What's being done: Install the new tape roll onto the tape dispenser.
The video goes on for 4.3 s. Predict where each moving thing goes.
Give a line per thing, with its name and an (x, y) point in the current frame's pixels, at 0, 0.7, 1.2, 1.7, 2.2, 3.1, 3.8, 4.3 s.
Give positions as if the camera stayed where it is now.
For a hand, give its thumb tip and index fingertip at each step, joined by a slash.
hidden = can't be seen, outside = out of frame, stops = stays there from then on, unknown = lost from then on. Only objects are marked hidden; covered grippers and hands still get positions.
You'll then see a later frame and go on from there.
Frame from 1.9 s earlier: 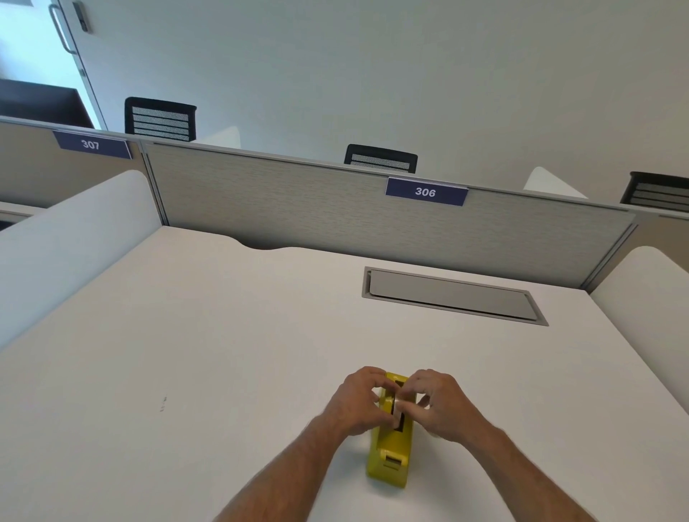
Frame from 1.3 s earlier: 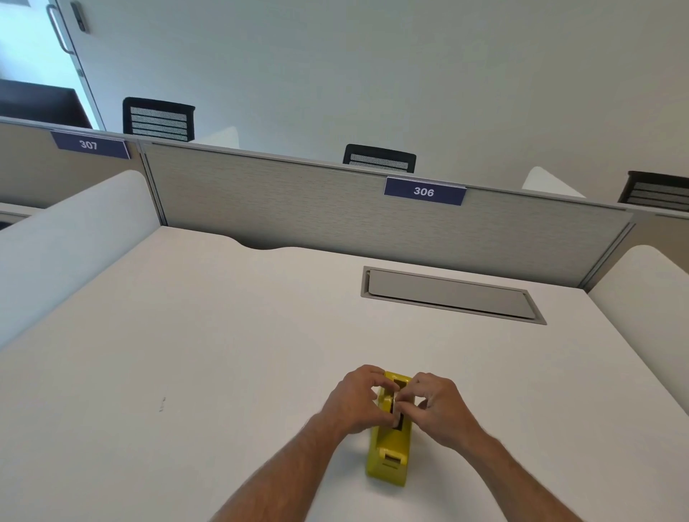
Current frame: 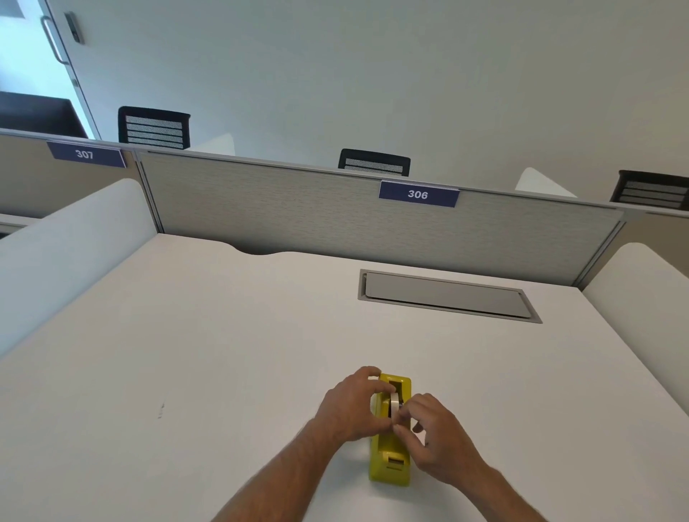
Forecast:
left hand: (402, 421)/(393, 385) (399, 418)/(393, 385) (398, 418)/(393, 384) (386, 437)/(389, 380) stops
right hand: (395, 430)/(397, 428) (393, 408)/(396, 420) (394, 422)/(401, 416) (397, 428)/(411, 427) (398, 438)/(408, 429) (397, 487)/(404, 481) (399, 511)/(401, 489) outside/(402, 507)

